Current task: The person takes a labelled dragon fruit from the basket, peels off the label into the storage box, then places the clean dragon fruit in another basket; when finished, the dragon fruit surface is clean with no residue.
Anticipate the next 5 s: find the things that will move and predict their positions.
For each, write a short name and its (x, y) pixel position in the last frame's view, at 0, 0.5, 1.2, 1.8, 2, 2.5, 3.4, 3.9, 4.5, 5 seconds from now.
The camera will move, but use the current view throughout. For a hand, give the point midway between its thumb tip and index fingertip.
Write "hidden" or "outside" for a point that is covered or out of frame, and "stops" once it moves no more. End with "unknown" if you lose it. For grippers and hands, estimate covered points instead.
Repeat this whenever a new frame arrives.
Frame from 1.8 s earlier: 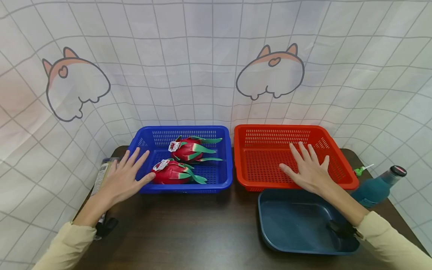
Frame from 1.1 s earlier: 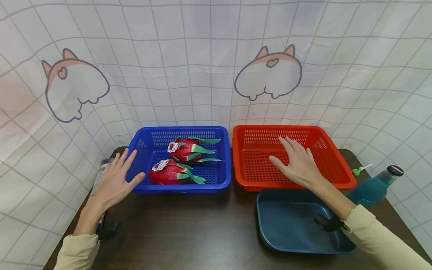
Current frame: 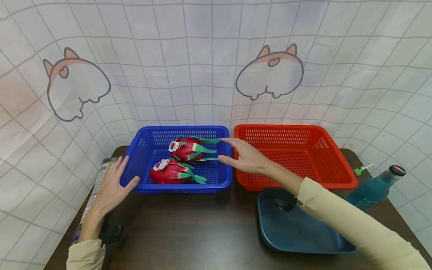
red dragon fruit: (172, 173) (172, 173) (172, 173) (172, 173) (172, 173) (172, 174) (172, 173) (172, 173) (165, 165) (163, 160)
white and red fruit label: (161, 164) (161, 164) (161, 164) (161, 164) (161, 164) (161, 165) (161, 164) (160, 165) (159, 154) (160, 145)
right hand: (219, 148) (191, 149) (163, 159) (161, 164) (161, 164) (161, 167) (160, 169) (159, 170) (155, 158) (156, 149)

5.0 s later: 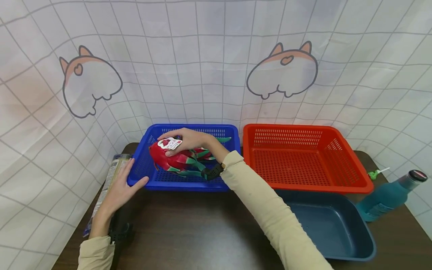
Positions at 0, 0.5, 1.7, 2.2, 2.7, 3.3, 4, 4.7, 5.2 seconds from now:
red dragon fruit: (173, 157) (165, 154) (197, 226) (209, 240) stops
white and red fruit label: (169, 143) (164, 142) (191, 217) (199, 232) (198, 231) (199, 230) (199, 230) (200, 233) (201, 234)
left hand: (143, 166) (142, 166) (143, 166) (143, 166) (144, 165) (193, 224) (205, 227) (207, 231) (207, 232)
right hand: (165, 147) (159, 145) (186, 216) (195, 231) (197, 231) (203, 224) (203, 226) (198, 222) (199, 220)

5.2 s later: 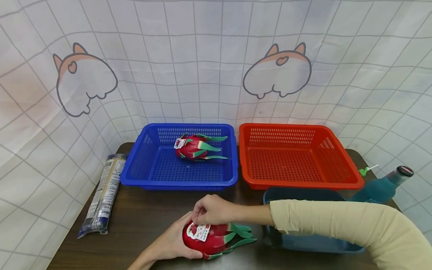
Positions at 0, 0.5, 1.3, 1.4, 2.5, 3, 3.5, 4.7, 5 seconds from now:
white and red fruit label: (198, 232) (198, 232) (198, 233) (199, 232) (197, 229) (205, 227) (270, 215) (281, 224) (281, 224)
right hand: (196, 218) (195, 218) (196, 218) (195, 218) (192, 213) (199, 210) (258, 204) (272, 214) (271, 215)

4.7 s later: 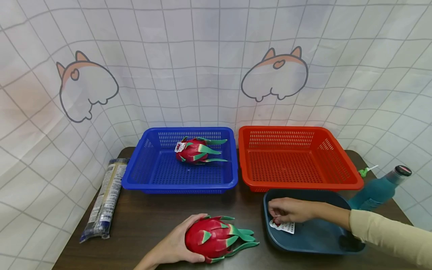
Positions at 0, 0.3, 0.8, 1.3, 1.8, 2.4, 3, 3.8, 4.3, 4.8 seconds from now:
red dragon fruit: (212, 239) (212, 239) (212, 239) (212, 239) (212, 239) (212, 239) (212, 239) (207, 220) (219, 186) (235, 166)
right hand: (273, 216) (271, 217) (270, 216) (276, 208) (316, 170) (323, 165) (320, 169) (320, 169) (324, 169) (324, 174)

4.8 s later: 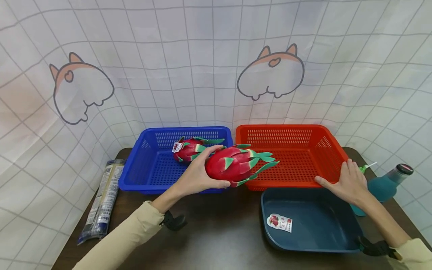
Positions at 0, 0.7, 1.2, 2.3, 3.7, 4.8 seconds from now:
red dragon fruit: (232, 165) (264, 140) (268, 137) (275, 143) (272, 150) (270, 150)
left hand: (226, 162) (259, 138) (263, 134) (270, 138) (265, 143) (264, 157)
right hand: (322, 172) (322, 173) (323, 169) (328, 169) (334, 167) (330, 159)

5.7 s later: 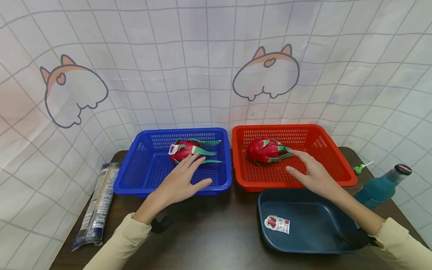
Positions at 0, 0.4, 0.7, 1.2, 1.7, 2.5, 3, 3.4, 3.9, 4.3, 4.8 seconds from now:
red dragon fruit: (187, 152) (187, 152) (187, 152) (187, 152) (187, 152) (188, 154) (188, 156) (188, 156) (184, 156) (177, 153) (165, 151)
left hand: (207, 167) (175, 166) (153, 166) (134, 170) stops
right hand: (284, 160) (258, 155) (232, 148) (196, 144) (181, 139) (180, 143) (178, 149) (179, 149) (175, 151) (171, 147) (167, 144)

